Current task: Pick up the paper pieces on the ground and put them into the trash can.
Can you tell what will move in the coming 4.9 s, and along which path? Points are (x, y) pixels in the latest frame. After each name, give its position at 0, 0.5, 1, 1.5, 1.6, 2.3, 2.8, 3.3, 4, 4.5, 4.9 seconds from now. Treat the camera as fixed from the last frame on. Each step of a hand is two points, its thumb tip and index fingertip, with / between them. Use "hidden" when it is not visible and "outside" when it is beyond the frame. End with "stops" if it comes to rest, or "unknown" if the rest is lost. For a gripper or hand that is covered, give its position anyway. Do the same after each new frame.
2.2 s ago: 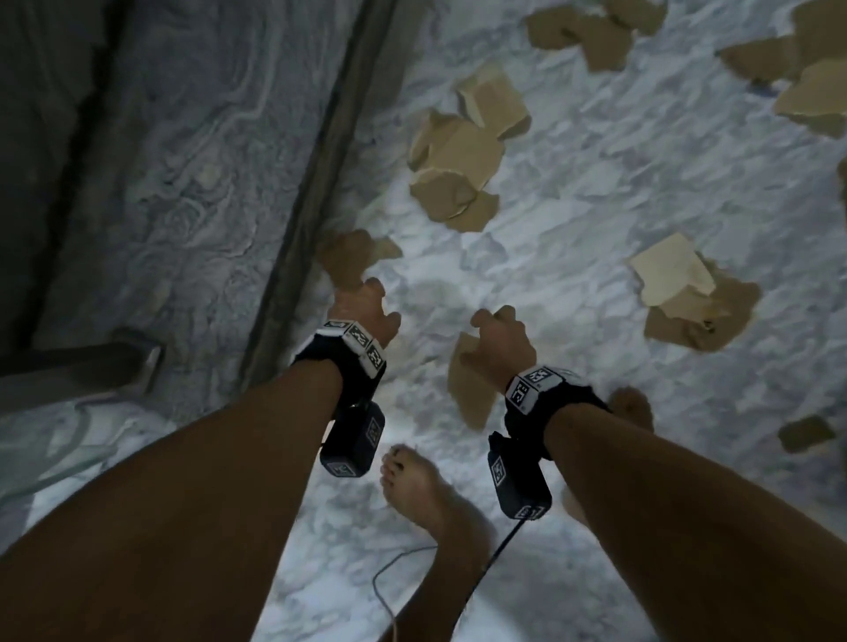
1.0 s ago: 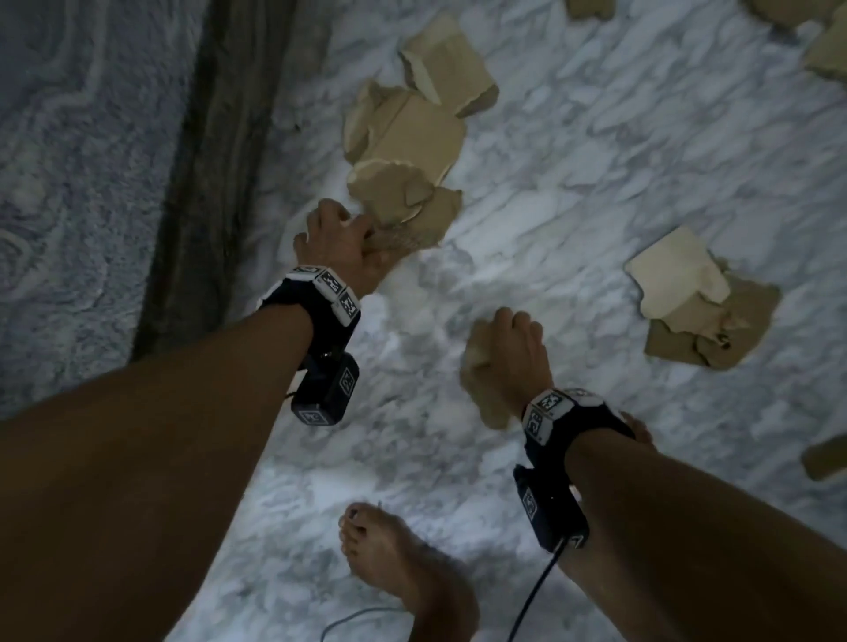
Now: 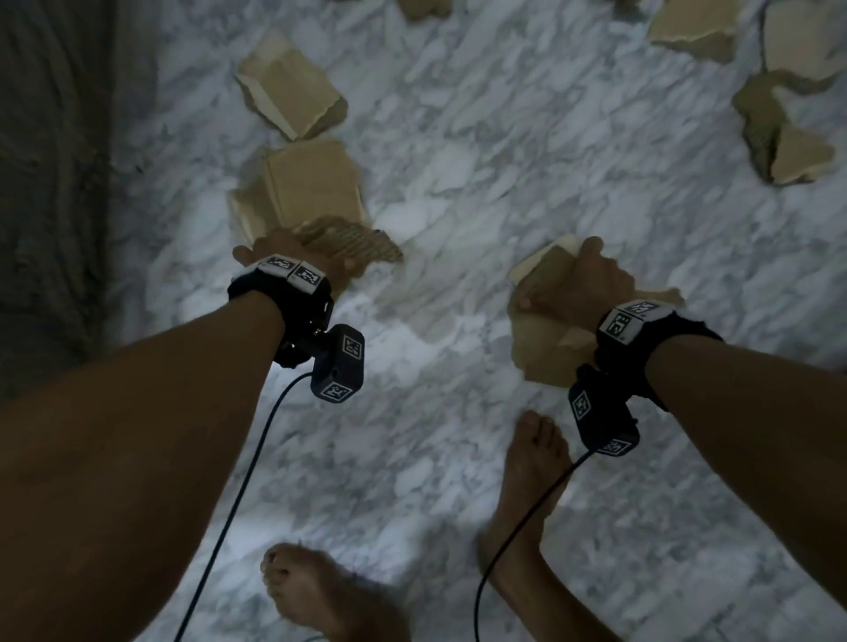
bunch of brown cardboard scraps: (318, 212) (552, 249) outside outside outside hidden hidden hidden hidden hidden hidden
ragged brown cardboard scrap: (355, 244) (541, 318) hidden hidden hidden hidden hidden hidden hidden hidden hidden
oblong brown cardboard scrap: (545, 324) (722, 376) outside outside outside hidden hidden hidden hidden hidden hidden
bunch of white and brown cardboard scraps: (569, 307) (732, 392) outside outside outside hidden hidden hidden hidden hidden hidden
small dark cardboard scrap: hidden hidden hidden (739, 436) (739, 436) (739, 436) (727, 451) (618, 317) (373, 89) (394, 32) (385, 27)
tan cardboard scrap: (251, 205) (251, 205) (251, 205) (251, 205) (251, 205) (251, 205) (251, 205) (251, 205) (251, 205) (295, 163) (305, 88)
folded beige cardboard piece: (291, 87) (291, 87) (291, 87) (291, 87) (291, 87) (291, 87) (291, 87) (291, 87) (291, 87) (291, 87) (321, 90)
left hand: (351, 262)/(300, 247) (541, 326)/(481, 309) outside outside outside (593, 375)/(567, 358) (573, 364)/(552, 357) (422, 271)/(400, 259) (296, 221)/(263, 194) (300, 139)/(277, 165) (312, 77)/(290, 74)
right hand: (523, 297)/(583, 256) (814, 277)/(807, 288) outside outside outside (734, 452)/(762, 394) (721, 450)/(744, 431) (593, 299)/(631, 313) (368, 61)/(396, 63) (395, 11)/outside (376, 6)/outside

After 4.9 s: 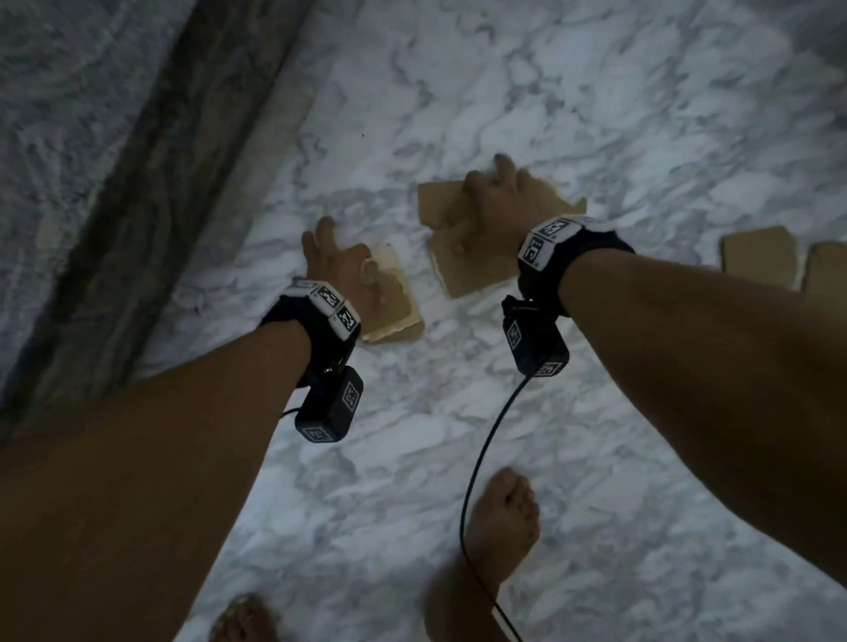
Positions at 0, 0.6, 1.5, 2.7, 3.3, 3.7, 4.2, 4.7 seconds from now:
small dark cardboard scrap: (466, 262) (462, 296) (470, 362) (599, 401) hidden outside hidden hidden
tan cardboard scrap: (377, 298) (399, 309) (414, 341) (496, 384) hidden outside hidden hidden
folded beige cardboard piece: (390, 294) (406, 305) (415, 344) (487, 377) hidden outside hidden hidden
flat brown cardboard scrap: (441, 203) (459, 251) (470, 346) (599, 394) hidden hidden hidden hidden
jagged brown cardboard scrap: (518, 236) (543, 248) (560, 321) (492, 426) stops
left hand: (386, 291)/(367, 275) (395, 303)/(371, 281) (416, 335)/(385, 284) (519, 364)/(479, 358) unknown
right hand: (464, 247)/(472, 193) (480, 259)/(478, 227) (479, 355)/(486, 315) (637, 396)/(645, 397) unknown

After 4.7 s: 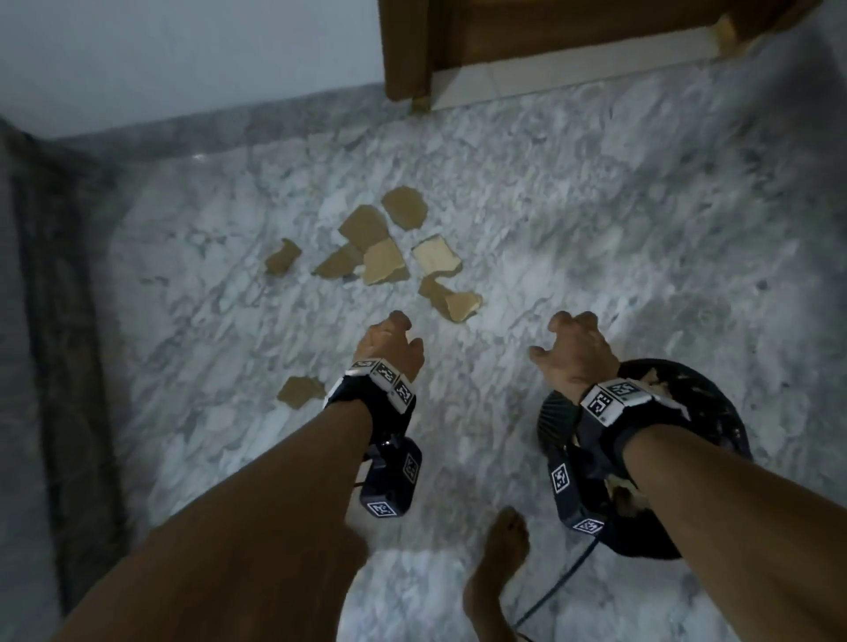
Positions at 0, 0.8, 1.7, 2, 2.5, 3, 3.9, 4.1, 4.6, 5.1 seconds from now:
jagged brown cardboard scrap: (300, 390) (300, 390) (315, 339) (298, 253) (319, 265) (380, 260) hidden hidden hidden hidden
curved torn cardboard scrap: (282, 257) (282, 257) (282, 257) (293, 250) (323, 269) (384, 268) (393, 281) (386, 280) (400, 275) (405, 301)
bunch of tan cardboard pieces: (361, 244) (361, 244) (356, 242) (371, 232) (370, 238) (445, 237) (449, 264) (465, 261) (428, 317) (425, 318)
rounded brown cardboard piece: (405, 206) (405, 206) (405, 206) (405, 206) (405, 206) (405, 206) (392, 261) (393, 259) (403, 266) (408, 296)
whitish cardboard piece: (437, 255) (437, 255) (437, 255) (440, 257) (446, 259) (451, 261) (441, 274) (455, 267) (417, 326) (414, 328)
small beige cardboard scrap: (463, 306) (463, 306) (463, 306) (463, 306) (463, 306) (463, 306) (463, 306) (463, 306) (433, 323) (428, 328)
left hand: (418, 336)/(407, 325) (301, 380)/(287, 360) (311, 341)/(308, 337) (302, 260)/(296, 257) (323, 282)/(310, 261) (385, 272)/(374, 261) (392, 282)/(388, 272) (385, 276)/(376, 266) (399, 284)/(402, 254) (400, 308)/(400, 288)
right hand: (530, 347)/(552, 332) (333, 288)/(332, 269) (318, 266)/(341, 267) (346, 238)/(359, 242) (358, 243)/(375, 235) (430, 231)/(441, 235) (440, 271)/(455, 265) (452, 265)/(467, 261) (423, 326)/(446, 303) (422, 327)/(444, 313)

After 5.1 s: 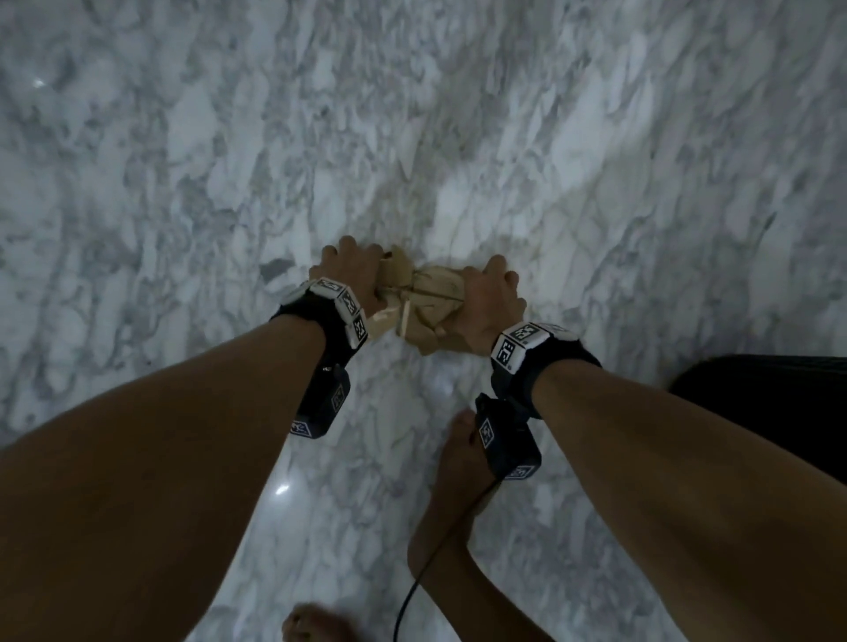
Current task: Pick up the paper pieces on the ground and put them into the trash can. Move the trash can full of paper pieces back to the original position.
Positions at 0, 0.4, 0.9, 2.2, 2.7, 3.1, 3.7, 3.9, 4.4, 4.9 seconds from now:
black trash can: (774, 404) (774, 404) (774, 404) (774, 404) (774, 404) (774, 404) (774, 404) (774, 404) (705, 411) (678, 403)
curved torn cardboard scrap: (386, 281) (367, 303) (362, 314) hidden hidden hidden hidden hidden hidden hidden
bunch of tan cardboard pieces: (431, 304) (425, 311) (507, 330) outside hidden hidden hidden hidden hidden hidden
rounded brown cardboard piece: (390, 271) (372, 289) (367, 293) hidden hidden hidden hidden hidden hidden hidden
whitish cardboard piece: (413, 315) (404, 319) (491, 333) hidden hidden hidden hidden hidden hidden hidden
narrow brown cardboard strip: (424, 299) (424, 299) (424, 299) (424, 299) (451, 362) (448, 382) (734, 425) outside outside outside
small beige cardboard scrap: (443, 328) (435, 337) (526, 397) hidden hidden hidden hidden hidden hidden hidden
left hand: (382, 303)/(372, 262) (354, 320)/(339, 280) (338, 335)/(342, 258) outside/(825, 399) (478, 408)/(486, 368) (473, 407)/(460, 372) outside/(752, 484) outside outside outside
right hand: (432, 329)/(462, 288) (418, 330)/(444, 303) (508, 350)/(522, 337) outside outside outside outside outside outside outside

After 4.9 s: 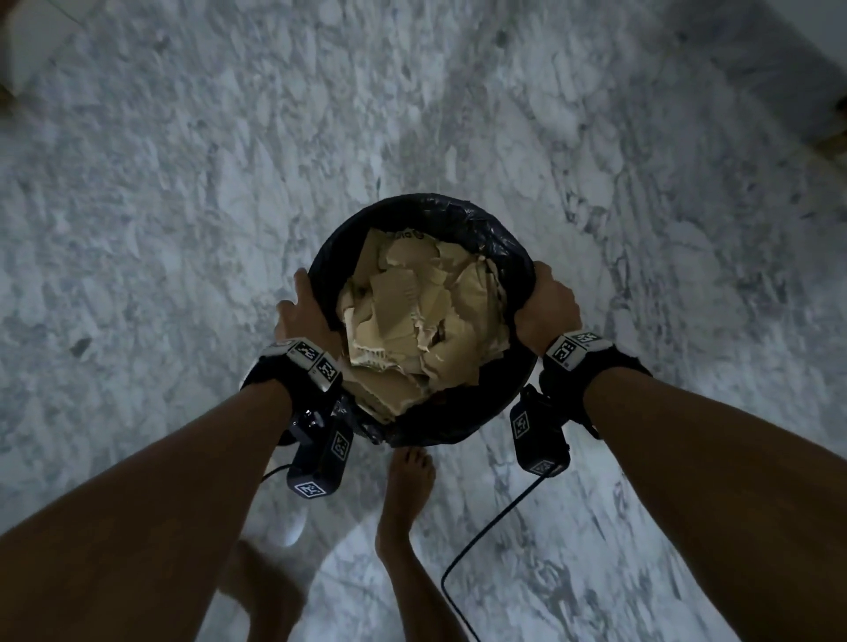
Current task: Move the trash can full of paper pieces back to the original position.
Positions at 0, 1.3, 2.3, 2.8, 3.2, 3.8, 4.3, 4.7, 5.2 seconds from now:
black trash can: (421, 318) hidden hidden hidden hidden hidden hidden outside outside

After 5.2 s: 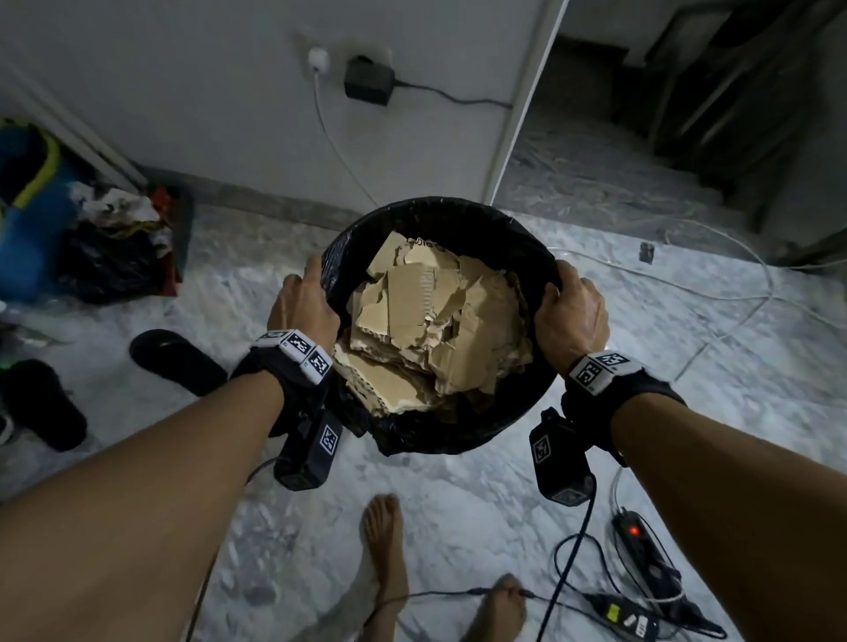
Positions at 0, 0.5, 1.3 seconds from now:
black trash can: (439, 324) (426, 296) (435, 309)
left hand: (318, 298)/(320, 259) (351, 283)/(351, 253) (370, 300)/(367, 264)
right hand: (553, 286)/(556, 268) (506, 279)/(511, 267) (508, 307)/(512, 293)

